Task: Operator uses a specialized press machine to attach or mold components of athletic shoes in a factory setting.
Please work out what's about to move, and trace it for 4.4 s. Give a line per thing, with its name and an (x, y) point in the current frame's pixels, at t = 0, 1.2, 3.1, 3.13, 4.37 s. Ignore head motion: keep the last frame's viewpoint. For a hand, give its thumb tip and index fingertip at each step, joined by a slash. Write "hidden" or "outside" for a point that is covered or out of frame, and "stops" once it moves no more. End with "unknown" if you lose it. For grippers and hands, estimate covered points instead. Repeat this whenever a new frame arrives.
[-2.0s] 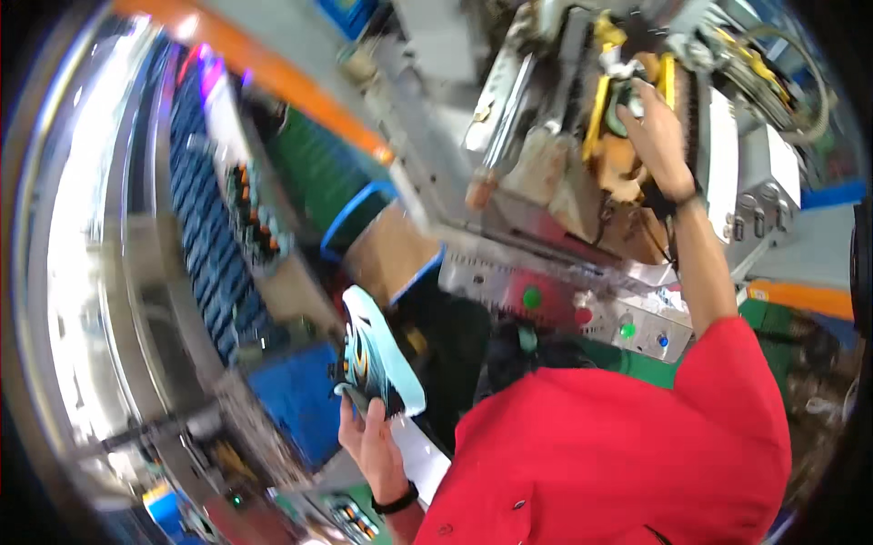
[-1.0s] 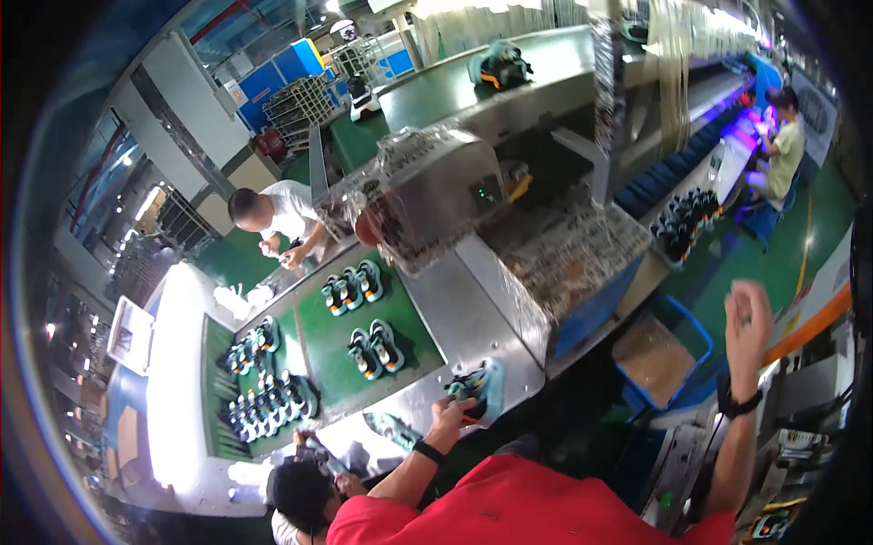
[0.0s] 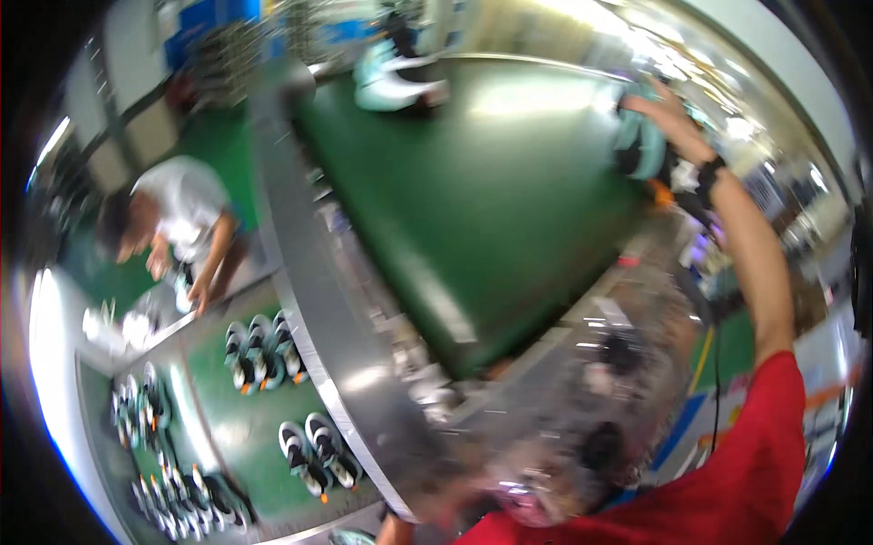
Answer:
teal and black sneaker: (644, 136) outside outside outside hidden
teal and black sneaker: hidden hidden outside outside (451, 515)
left hand: (414, 443)/(426, 431) outside outside/(641, 542) outside/(642, 540) (439, 517)/(429, 507)

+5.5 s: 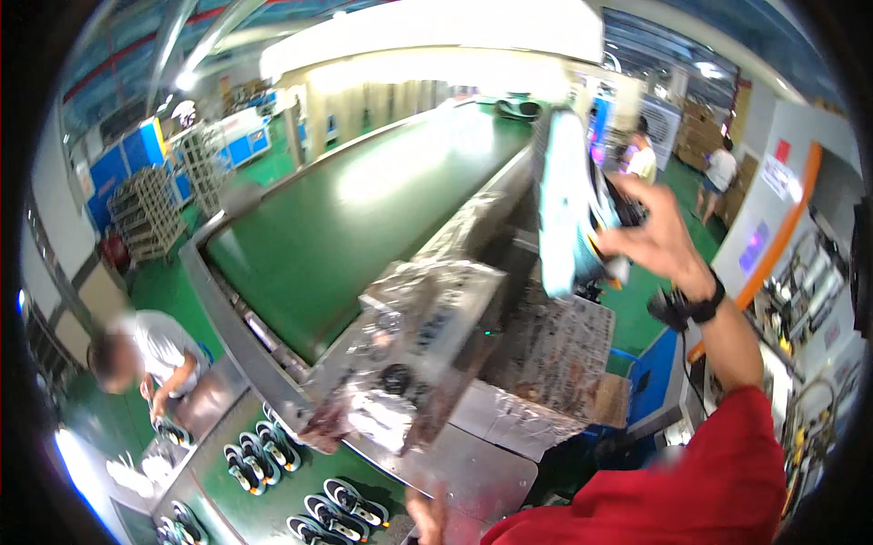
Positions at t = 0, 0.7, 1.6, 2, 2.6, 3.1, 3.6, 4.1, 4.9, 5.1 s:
teal and black sneaker: (578, 204) (764, 471) (771, 449) (778, 424) (774, 436) hidden hidden hidden hidden hidden
teal and black sneaker: hidden (800, 444) (792, 427) (729, 411) (611, 501) (382, 471) (291, 412) hidden hidden hidden
teal and black sneaker: hidden hidden hidden hidden hidden (477, 137) (477, 128) (485, 163) (777, 473) (773, 509)
left hand: (440, 488)/(421, 479) (763, 459)/(758, 449) (761, 437)/(757, 432) (695, 437)/(681, 423) (580, 518)/(559, 510) (376, 470)/(373, 469) (322, 432)/(300, 423) (514, 451)/(524, 438) (762, 482)/(769, 450) (769, 489)/(767, 474)
right hand: (598, 241)/(596, 190) (762, 484)/(770, 478) (778, 441)/(780, 448) (767, 430)/(772, 429) (693, 447)/(694, 442) (547, 175)/(545, 156) (503, 127)/(511, 114) (524, 183)/(515, 143) (761, 490)/(767, 480) (761, 521)/(767, 518)

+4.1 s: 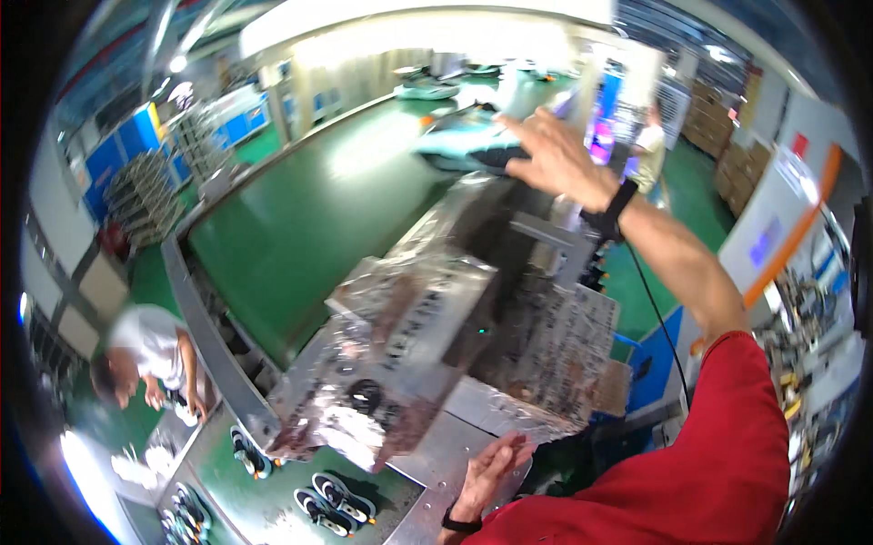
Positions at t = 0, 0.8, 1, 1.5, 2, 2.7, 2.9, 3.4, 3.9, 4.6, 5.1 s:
teal and black sneaker: (471, 143) (771, 478) (764, 511) hidden (766, 439) (767, 435) (767, 435) hidden hidden hidden hidden
teal and black sneaker: hidden (798, 480) (798, 480) (773, 441) (804, 417) (712, 461) (667, 495) (401, 507) (319, 477) (409, 507) hidden
teal and black sneaker: (426, 86) (426, 86) (426, 86) (426, 86) (426, 86) (426, 86) (426, 86) (426, 86) (280, 153) (587, 339) (761, 428)
left hand: (504, 450)/(516, 435) (756, 487)/(764, 453) (762, 491)/(761, 474) (754, 458)/(760, 435) (748, 441)/(745, 425) (634, 492)/(617, 477) (591, 513)/(571, 503) (394, 504)/(380, 503) (378, 491)/(349, 497) (469, 445)/(482, 430) (739, 440)/(737, 415)
right hand: (516, 164)/(506, 119) (754, 494)/(760, 483) (752, 523)/(758, 520) unknown

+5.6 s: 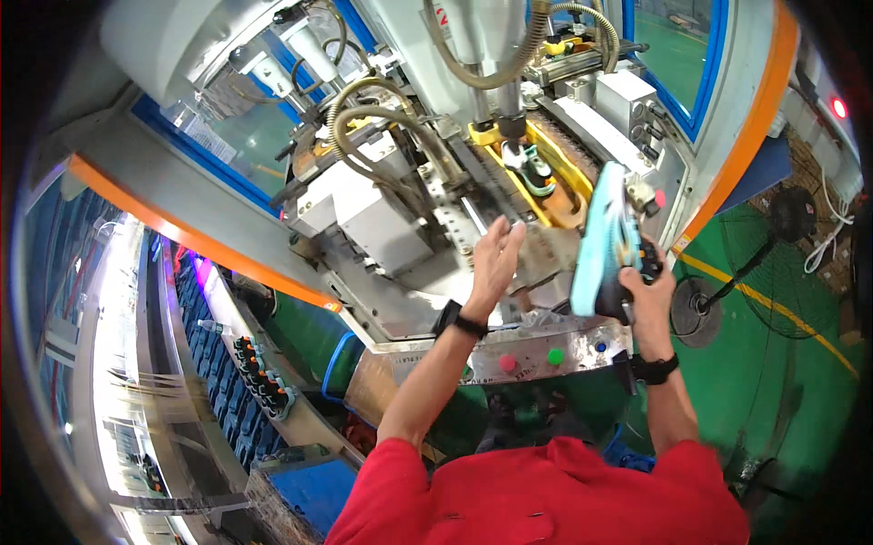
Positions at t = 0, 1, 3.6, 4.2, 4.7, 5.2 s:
teal and black sneaker: (532, 168) (360, 331) hidden hidden hidden hidden
teal and black sneaker: hidden hidden hidden (565, 171) (495, 170) (438, 236)
teal and black sneaker: (612, 245) (481, 189) hidden hidden hidden hidden
teal and black sneaker: hidden hidden outside (524, 323) (654, 241) (512, 169)
left hand: (519, 226)/(509, 231) (362, 387)/(357, 370) outside/(240, 542) (497, 352)/(485, 316) (529, 187)/(491, 179) (447, 265)/(451, 255)
right hand: (624, 272)/(638, 241) (476, 170)/(487, 161) outside (538, 335)/(548, 289) (668, 261)/(684, 234) (512, 154)/(532, 141)

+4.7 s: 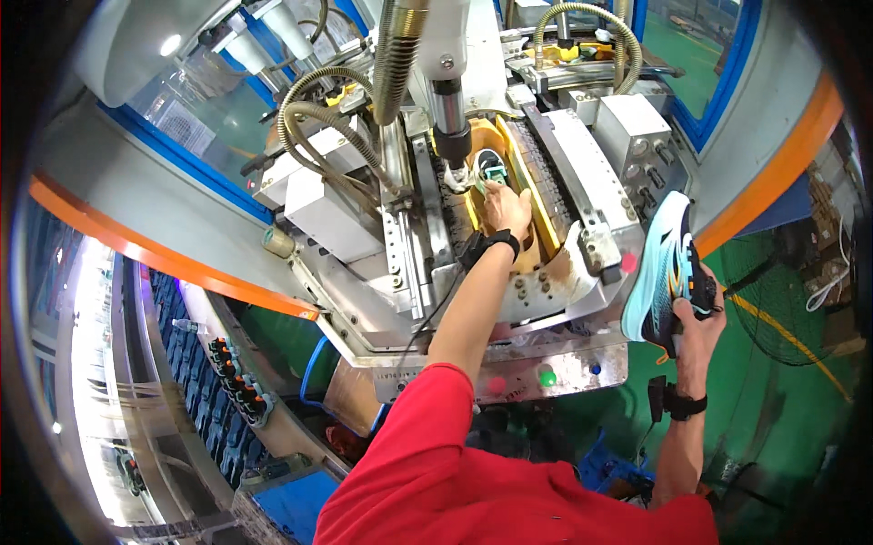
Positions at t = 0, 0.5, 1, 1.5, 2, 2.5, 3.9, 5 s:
teal and black sneaker: (491, 174) (430, 265) (315, 461) (389, 543) outside outside hidden hidden
teal and black sneaker: hidden hidden hidden hidden hidden hidden (547, 277) (393, 270)
teal and black sneaker: (668, 277) (515, 175) (433, 203) (450, 204) hidden hidden hidden hidden
teal and black sneaker: hidden hidden hidden outside outside hidden (377, 469) (478, 168)
left hand: (526, 193)/(485, 181) (436, 288)/(440, 275) (350, 500)/(335, 483) (414, 540)/(412, 535) outside outside (394, 464)/(387, 423) (432, 307)/(424, 286)
right hand: (680, 298)/(698, 267) (512, 160)/(534, 144) (425, 224)/(417, 195) (436, 358)/(427, 352) outside unknown

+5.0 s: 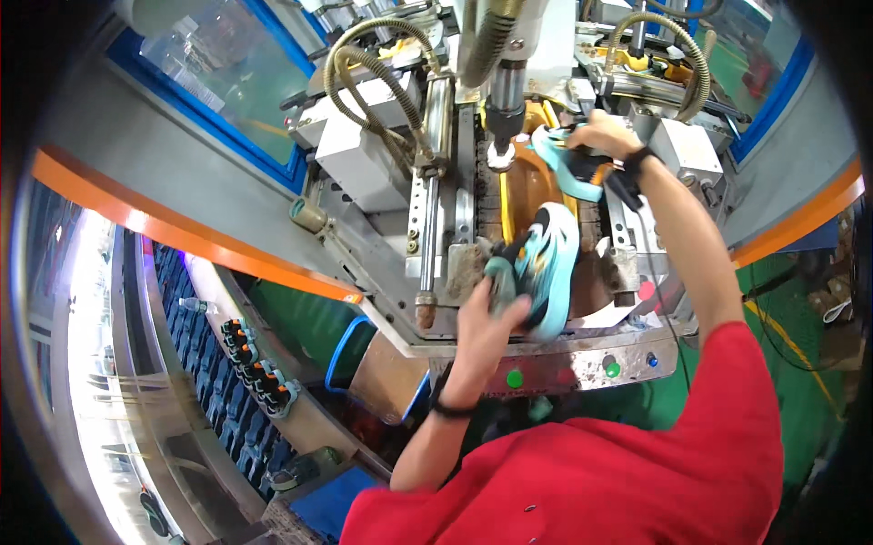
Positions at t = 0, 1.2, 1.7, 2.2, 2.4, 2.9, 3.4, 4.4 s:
teal and black sneaker: (537, 270) outside outside hidden hidden hidden hidden hidden
teal and black sneaker: hidden hidden hidden hidden hidden hidden (704, 247) (562, 193)
teal and black sneaker: (569, 159) (514, 313) hidden hidden hidden hidden hidden hidden
teal and black sneaker: hidden outside outside outside outside outside (593, 378) (652, 160)
left hand: (526, 301)/(509, 277) outside outside outside outside outside (588, 430)/(562, 379) (546, 203)/(544, 201)
right hand: (575, 142)/(588, 130) (346, 398)/(337, 390) outside outside unknown

